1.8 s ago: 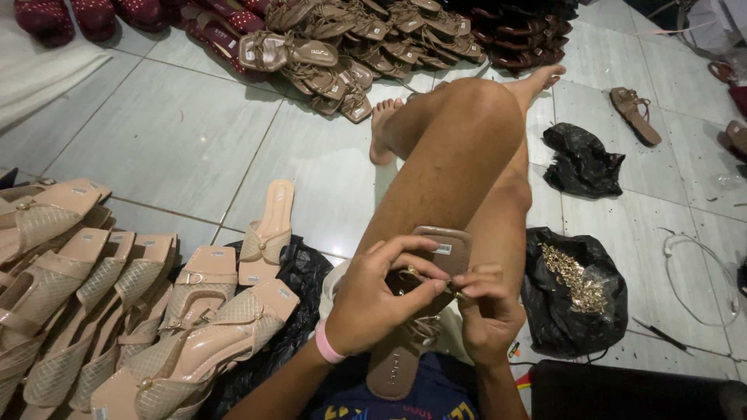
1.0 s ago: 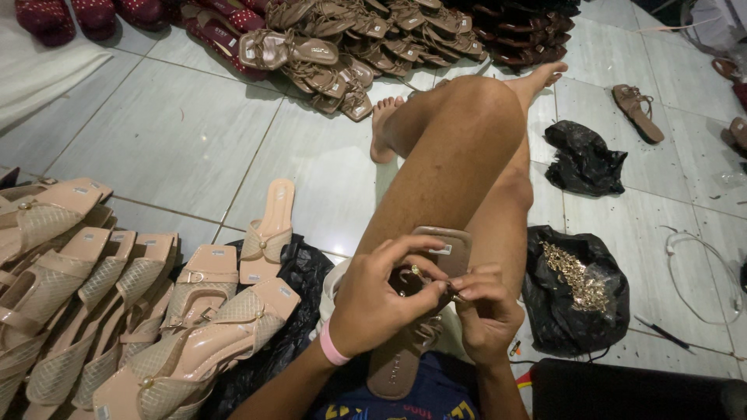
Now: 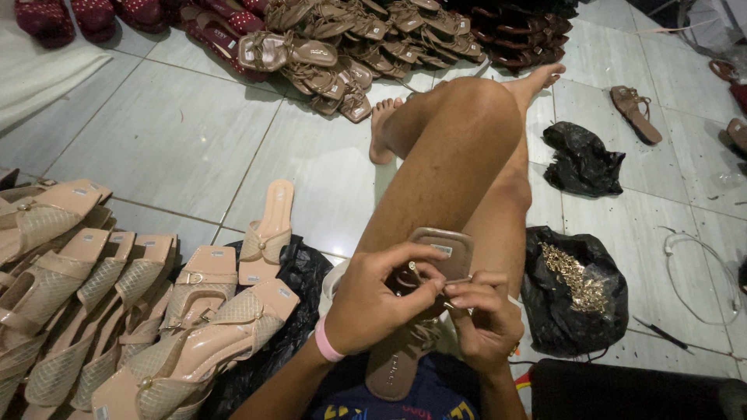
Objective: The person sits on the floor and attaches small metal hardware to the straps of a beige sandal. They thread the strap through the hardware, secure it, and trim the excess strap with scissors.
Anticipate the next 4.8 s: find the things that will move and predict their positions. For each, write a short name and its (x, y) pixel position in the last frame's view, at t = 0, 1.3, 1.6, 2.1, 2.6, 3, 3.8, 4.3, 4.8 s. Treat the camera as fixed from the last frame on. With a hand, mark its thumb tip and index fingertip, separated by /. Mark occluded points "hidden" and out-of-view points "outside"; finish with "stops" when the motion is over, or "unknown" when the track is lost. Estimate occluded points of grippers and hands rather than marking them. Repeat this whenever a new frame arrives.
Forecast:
left hand: (438, 283)/(441, 258) (431, 286)/(435, 245) (432, 288)/(435, 248) (433, 286)/(434, 250) (437, 286)/(434, 252) (438, 286)/(433, 253) (439, 295)/(429, 247) (443, 287)/(427, 257) (419, 298)/(418, 250)
right hand: (446, 300)/(455, 299) (440, 313)/(449, 309) (439, 308)/(447, 304) (451, 300)/(459, 297) (455, 288)/(457, 279) (451, 290)/(454, 280) (453, 290)/(460, 279) (454, 289)/(460, 278) (456, 281)/(457, 270)

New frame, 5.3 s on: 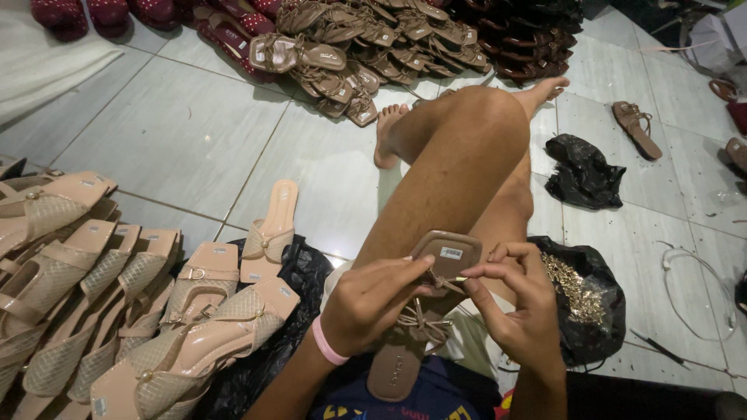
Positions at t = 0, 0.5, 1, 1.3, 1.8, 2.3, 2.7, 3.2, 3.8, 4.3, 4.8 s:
brown sandal with bow straps: (421, 315) (423, 315) (421, 313) (422, 315) (421, 313) (418, 309) (411, 306) (401, 303) (406, 299) (410, 300) (421, 298)
left hand: (423, 291)/(427, 257) (427, 291)/(428, 262) (424, 287)/(425, 255) (427, 290)/(430, 263) (426, 285)/(428, 253) (398, 275)/(399, 244) (371, 301)/(372, 278) (380, 311)/(381, 293) (378, 307)/(380, 289) (379, 304)/(379, 289) (380, 310)/(391, 289)
right hand: (464, 283)/(468, 271) (463, 282)/(463, 271) (464, 280)/(462, 270) (464, 283)/(466, 272) (464, 281)/(462, 273) (499, 259)/(478, 249) (444, 276)/(440, 257) (416, 284)/(410, 272) (430, 283)/(424, 263) (519, 152)/(535, 122) (535, 178)/(555, 151)

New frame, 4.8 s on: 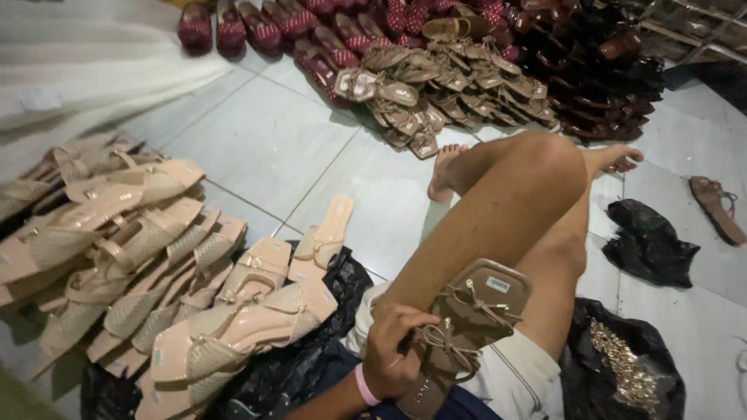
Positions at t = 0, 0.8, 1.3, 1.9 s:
brown sandal with bow straps: (460, 336) (454, 337) (464, 313) (514, 229)
left hand: (417, 339)/(431, 320) (419, 344)/(427, 326) (436, 332)/(442, 302) (461, 350)/(464, 324)
right hand: (597, 242)/(623, 219) (666, 330)/(712, 320) (449, 367)/(455, 342) (516, 223)/(503, 226)

